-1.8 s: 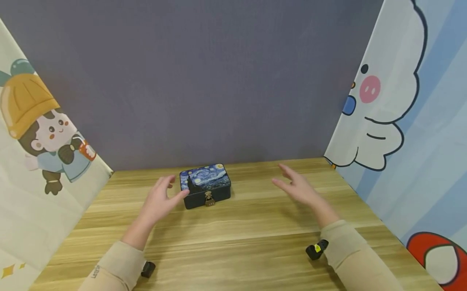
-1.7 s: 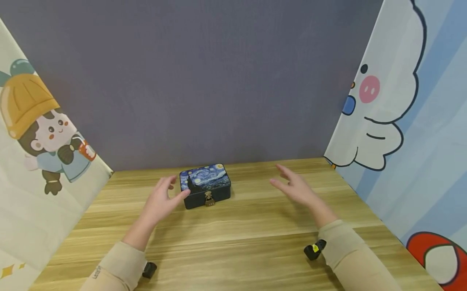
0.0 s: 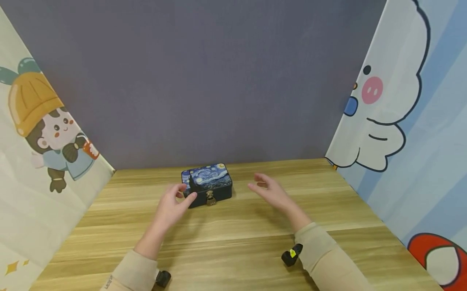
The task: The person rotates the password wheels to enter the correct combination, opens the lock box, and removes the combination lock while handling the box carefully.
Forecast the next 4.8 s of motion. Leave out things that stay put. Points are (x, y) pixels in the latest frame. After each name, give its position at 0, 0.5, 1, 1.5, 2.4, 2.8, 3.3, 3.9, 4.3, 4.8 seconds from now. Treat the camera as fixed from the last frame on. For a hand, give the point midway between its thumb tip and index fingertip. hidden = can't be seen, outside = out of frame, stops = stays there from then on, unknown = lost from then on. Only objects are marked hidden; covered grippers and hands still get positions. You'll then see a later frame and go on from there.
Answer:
left hand: (192, 191) (197, 192) (200, 196) (203, 197) (207, 201) (211, 206) stops
right hand: (254, 180) (247, 183) (239, 188) (232, 193) (225, 196) (223, 197) (221, 202) (221, 205) stops

